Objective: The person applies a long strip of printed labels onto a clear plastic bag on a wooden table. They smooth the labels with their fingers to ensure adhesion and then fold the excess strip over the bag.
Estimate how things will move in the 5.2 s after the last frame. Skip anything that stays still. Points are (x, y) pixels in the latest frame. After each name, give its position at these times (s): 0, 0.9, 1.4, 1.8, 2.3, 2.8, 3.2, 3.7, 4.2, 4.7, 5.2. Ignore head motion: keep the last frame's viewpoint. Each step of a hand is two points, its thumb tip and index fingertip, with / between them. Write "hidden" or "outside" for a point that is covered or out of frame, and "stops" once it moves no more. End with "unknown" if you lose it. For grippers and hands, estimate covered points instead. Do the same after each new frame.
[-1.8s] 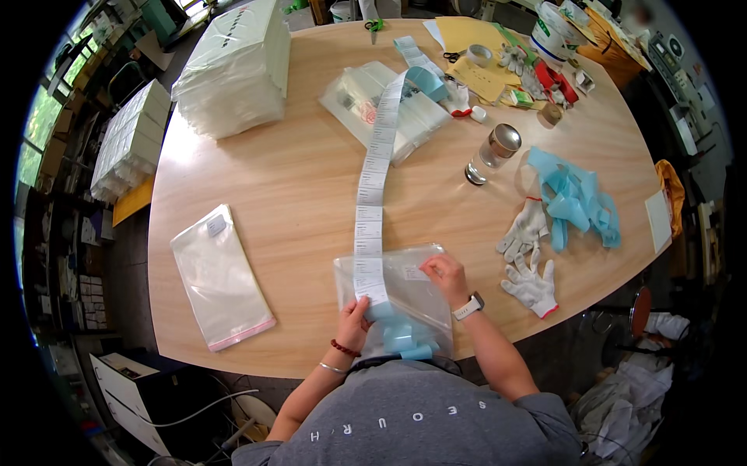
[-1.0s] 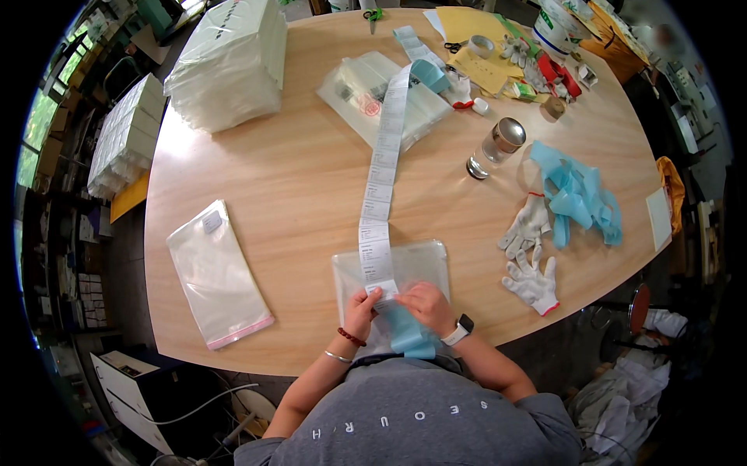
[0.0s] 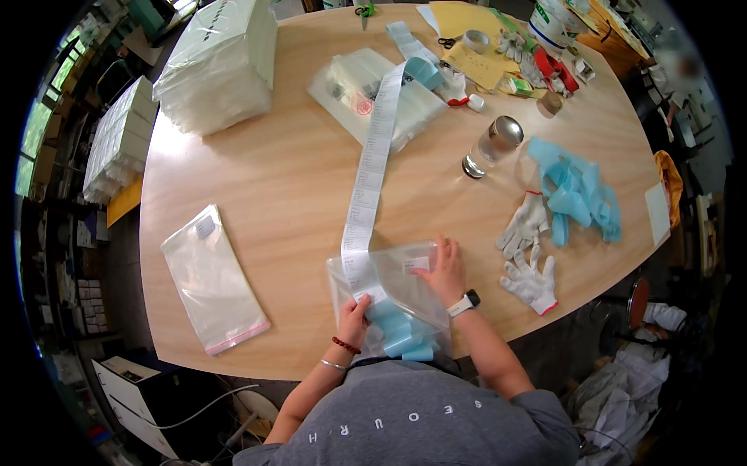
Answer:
long strip of printed labels on blue backing: (361, 212) (369, 207) (399, 199) (383, 205) (356, 210) (357, 212) (356, 210) (387, 212) (405, 203) (405, 205) (404, 210)
white printed label: hidden hidden hidden (383, 292) (394, 325) (416, 267) (415, 266) hidden hidden hidden hidden
left hand: (365, 296)/(374, 293) (366, 294)/(375, 287) (376, 286)/(384, 283) (379, 290)/(386, 290) (363, 289)/(372, 286) (365, 294)/(372, 291) (364, 295)/(371, 292) (369, 303)/(380, 297) (383, 301)/(386, 299) (368, 292)/(375, 287) (373, 296)/(378, 294)
right hand: (425, 258)/(438, 240) (421, 270)/(424, 272) (397, 308)/(394, 312) (395, 302)/(397, 292) (413, 326)/(409, 322) (426, 259)/(427, 254) (427, 257)/(431, 250) (408, 280)/(407, 282) (401, 309)/(412, 300) (453, 366)/(447, 360) (393, 304)/(393, 296)

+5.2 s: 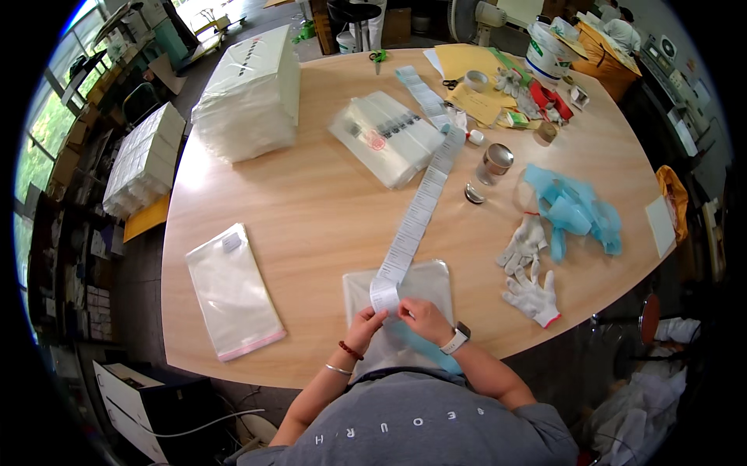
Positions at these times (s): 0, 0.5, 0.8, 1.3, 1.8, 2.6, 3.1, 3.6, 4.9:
long strip of printed labels on blue backing: (411, 231) (406, 228) (398, 233) (399, 236) (410, 215) (412, 231) (415, 231) (398, 227) (406, 227)
white printed label: hidden (395, 319) (427, 286) (422, 286) (421, 283) hidden hidden hidden hidden
white printed label: hidden hidden hidden hidden hidden hidden (395, 311) (430, 292) hidden
right hand: (401, 314)/(401, 307) (408, 330)/(402, 325) (438, 282)/(438, 279) (426, 286)/(430, 278) (432, 269)/(440, 269) (417, 295)/(414, 298) (404, 321)/(403, 309) (443, 288)/(443, 287) (401, 330)/(403, 333)

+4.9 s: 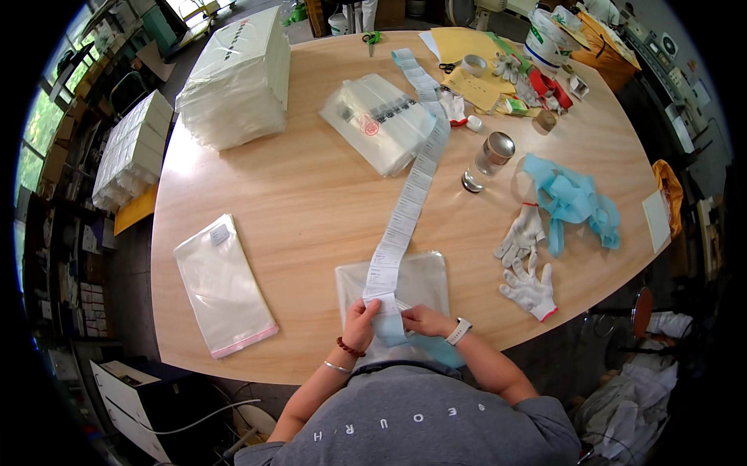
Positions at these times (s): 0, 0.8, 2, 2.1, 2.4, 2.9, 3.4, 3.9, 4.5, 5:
long strip of printed labels on blue backing: (403, 218) (396, 219) (404, 216) (404, 216) (409, 220) (384, 222) (383, 223) (383, 221) (390, 220) (373, 222)
white printed label: hidden hidden hidden hidden hidden (400, 320) (418, 277) (419, 276) hidden hidden
white printed label: hidden hidden hidden hidden hidden hidden hidden hidden (390, 307) (395, 326)
left hand: (377, 301)/(384, 296) (363, 295)/(370, 293) (378, 297)/(388, 293) (380, 298)/(388, 295) (385, 294)/(392, 294) (369, 291)/(375, 289) (370, 298)/(374, 296) (368, 299)/(374, 299) (379, 296)/(387, 296) (368, 291)/(376, 292)
right hand: (397, 325)/(399, 328) (435, 287)/(434, 284) (400, 315)/(398, 314) (400, 312)/(398, 310) (404, 312)/(397, 300) (422, 314)/(418, 308) (424, 274)/(429, 266) (430, 264)/(432, 261) (403, 306)/(400, 298) (415, 322)/(411, 316)

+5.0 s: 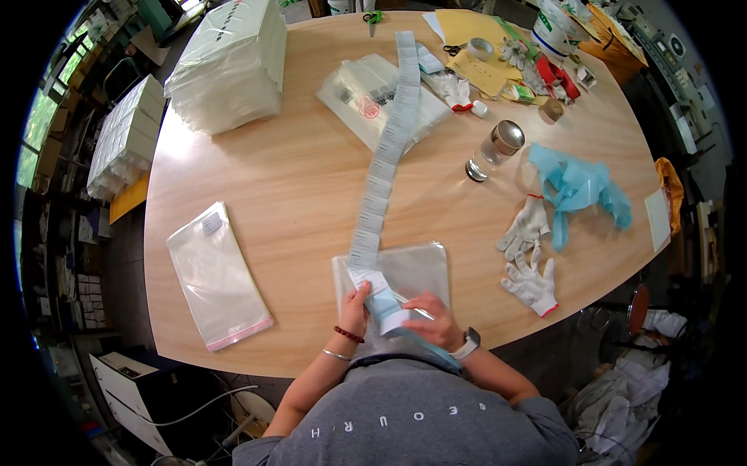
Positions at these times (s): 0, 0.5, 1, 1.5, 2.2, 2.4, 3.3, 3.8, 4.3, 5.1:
white printed label: (394, 320) (418, 268) (420, 269) hidden hidden hidden hidden hidden hidden hidden
white printed label: hidden hidden hidden (389, 293) (423, 272) (419, 269) (420, 269) hidden hidden hidden
white printed label: hidden hidden hidden hidden hidden hidden hidden hidden (391, 312) (420, 268)
left hand: (366, 282)/(375, 283) (365, 287)/(372, 287) (365, 287)/(373, 288) (383, 294)/(389, 291) (364, 288)/(373, 289) (365, 289)/(373, 288) (365, 291)/(373, 290) (380, 292)/(388, 289) (373, 286)/(381, 285) (366, 291)/(374, 290)
right hand: (415, 317)/(411, 310) (426, 264)/(430, 258) (434, 254)/(437, 251) (403, 296)/(402, 289) (434, 270)/(434, 268) (430, 265)/(431, 261) (435, 253)/(442, 253) (406, 292)/(411, 297) (411, 313)/(405, 307) (430, 255)/(437, 247)

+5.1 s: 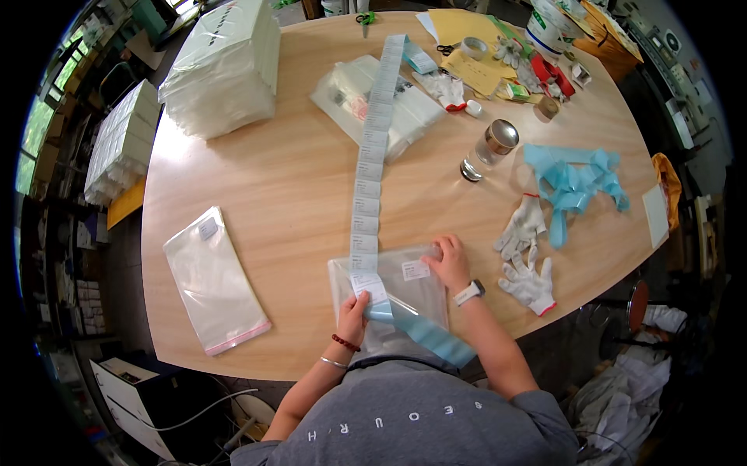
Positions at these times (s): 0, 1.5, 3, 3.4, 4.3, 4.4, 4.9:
white printed label: hidden hidden (388, 293) (416, 286) (416, 270) (416, 270) hidden
left hand: (362, 293)/(370, 292) (364, 288)/(372, 287) (379, 289)/(386, 289) (365, 287)/(372, 284) (365, 291)/(372, 290) (365, 291)/(371, 290) (381, 296)/(386, 292)
right hand: (425, 256)/(432, 247) (431, 265)/(430, 263) (401, 300)/(400, 291) (427, 289)/(426, 285) (427, 259)/(431, 254) (426, 257)/(430, 252) (401, 293)/(400, 286)

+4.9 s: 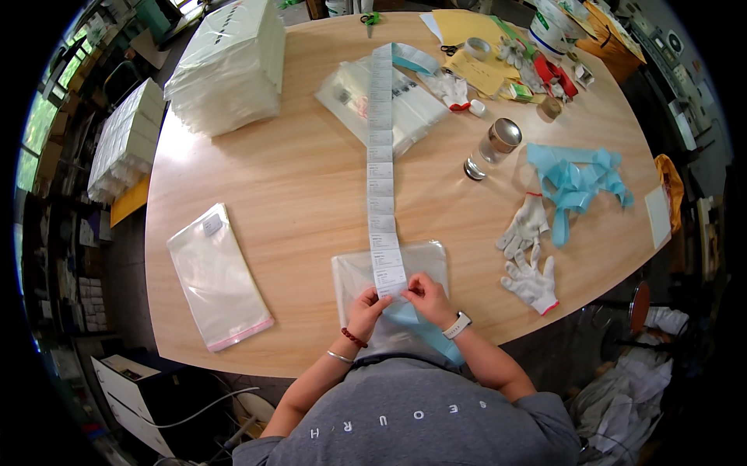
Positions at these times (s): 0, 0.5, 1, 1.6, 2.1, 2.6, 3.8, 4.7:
long strip of printed labels on blue backing: (382, 210) (365, 210) (363, 210) (364, 210) (365, 210) (379, 212) (363, 209) (378, 210)
white printed label: (392, 289) (402, 314) (418, 267) (420, 267) (419, 272) hidden hidden hidden
white printed label: hidden hidden hidden hidden hidden (387, 293) (420, 267) hidden
left hand: (385, 293)/(390, 290) (371, 285)/(378, 283) (371, 289)/(378, 287) (371, 290)/(378, 289) (368, 291)/(375, 287) (383, 296)/(389, 292) (370, 290)/(378, 290) (383, 292)/(389, 287)
right hand: (406, 291)/(405, 284) (420, 309)/(416, 303) (424, 267)/(427, 258) (433, 256)/(434, 252) (430, 260)/(433, 262) (402, 293)/(407, 293) (431, 253)/(438, 245) (403, 294)/(405, 290)

